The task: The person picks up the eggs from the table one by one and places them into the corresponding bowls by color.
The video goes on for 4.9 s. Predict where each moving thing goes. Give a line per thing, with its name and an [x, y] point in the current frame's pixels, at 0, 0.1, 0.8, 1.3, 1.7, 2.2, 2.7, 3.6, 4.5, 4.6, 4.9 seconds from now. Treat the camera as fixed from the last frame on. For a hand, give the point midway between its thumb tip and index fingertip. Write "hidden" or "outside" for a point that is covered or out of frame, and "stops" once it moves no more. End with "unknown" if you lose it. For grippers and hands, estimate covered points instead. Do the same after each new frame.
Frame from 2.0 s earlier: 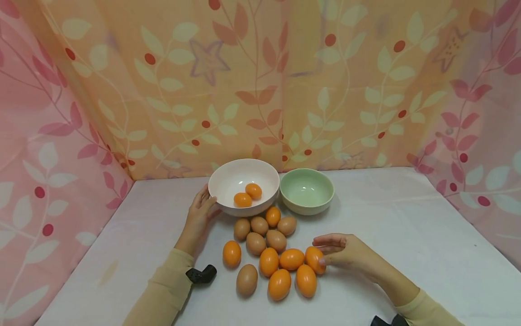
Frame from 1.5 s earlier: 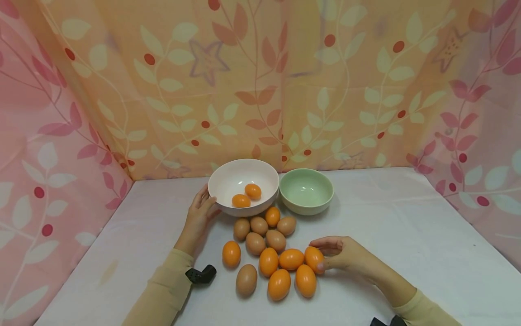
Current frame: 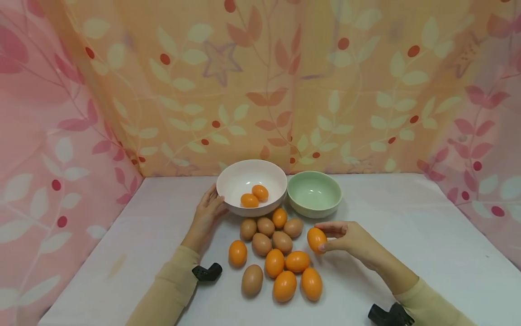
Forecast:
orange egg: [317, 240] [314, 234] [287, 197] [272, 184] [261, 179] [247, 179] [242, 182] [238, 190] [240, 196] [240, 196] [246, 190]
right hand: [316, 237] [312, 231] [285, 195] [271, 180] [259, 175] [245, 175] [241, 179] [237, 189] [236, 196] stops

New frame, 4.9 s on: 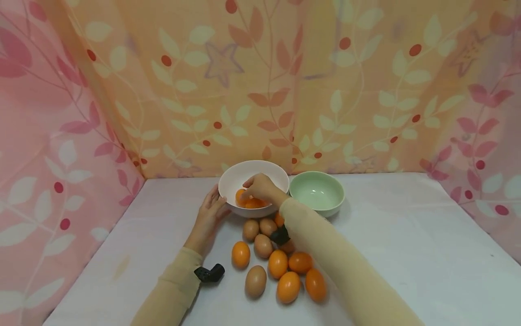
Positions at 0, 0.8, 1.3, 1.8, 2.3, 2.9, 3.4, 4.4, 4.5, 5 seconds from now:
right hand: [240, 194] [275, 201] [297, 220] [303, 236] [306, 245] [305, 255] [303, 257] stops

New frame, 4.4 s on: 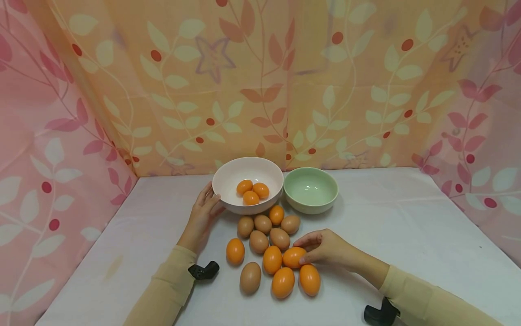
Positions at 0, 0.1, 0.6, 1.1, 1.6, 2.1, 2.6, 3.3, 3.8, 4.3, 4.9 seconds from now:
orange egg: [295, 258] [295, 258] [295, 257] [296, 246] [289, 234] [278, 220] [264, 202] [247, 188] [236, 190] [232, 193] [232, 197]
right hand: [295, 256] [295, 255] [295, 254] [296, 244] [290, 231] [279, 218] [265, 199] [248, 185] [236, 187] [232, 192] [231, 198]

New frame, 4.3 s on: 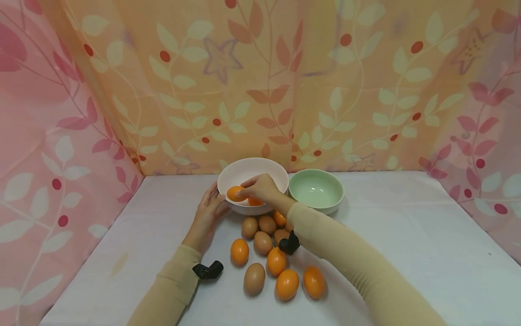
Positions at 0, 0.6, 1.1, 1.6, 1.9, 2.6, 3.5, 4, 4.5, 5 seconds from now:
right hand: [237, 192] [236, 198] [238, 200] [240, 200] [243, 195] [284, 215] [315, 253] [316, 268] [313, 275] [311, 280]

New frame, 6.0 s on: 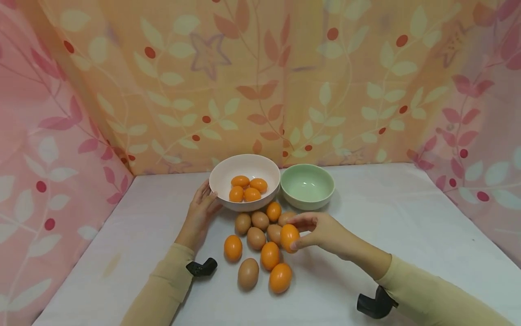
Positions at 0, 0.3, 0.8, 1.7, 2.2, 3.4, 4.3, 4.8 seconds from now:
orange egg: [290, 238] [282, 222] [270, 196] [252, 181] [247, 180] [244, 185] [239, 195] [241, 195]
right hand: [287, 234] [280, 218] [267, 192] [248, 178] [244, 178] [242, 183] [242, 192] [240, 182]

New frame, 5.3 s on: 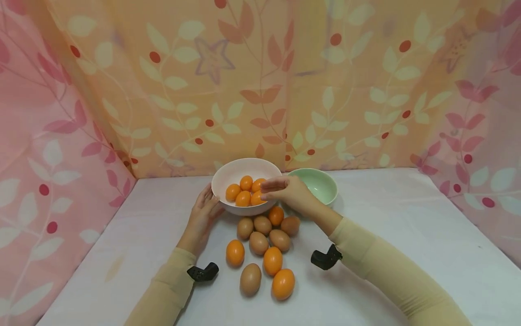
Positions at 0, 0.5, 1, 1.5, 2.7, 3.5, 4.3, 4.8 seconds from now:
brown egg: [279, 240] [279, 240] [279, 240] [279, 240] [278, 240] [284, 222] [295, 191] [299, 186]
right hand: [259, 192] [279, 213] [284, 227] [282, 234] [277, 240] [284, 221] [297, 188] [300, 183]

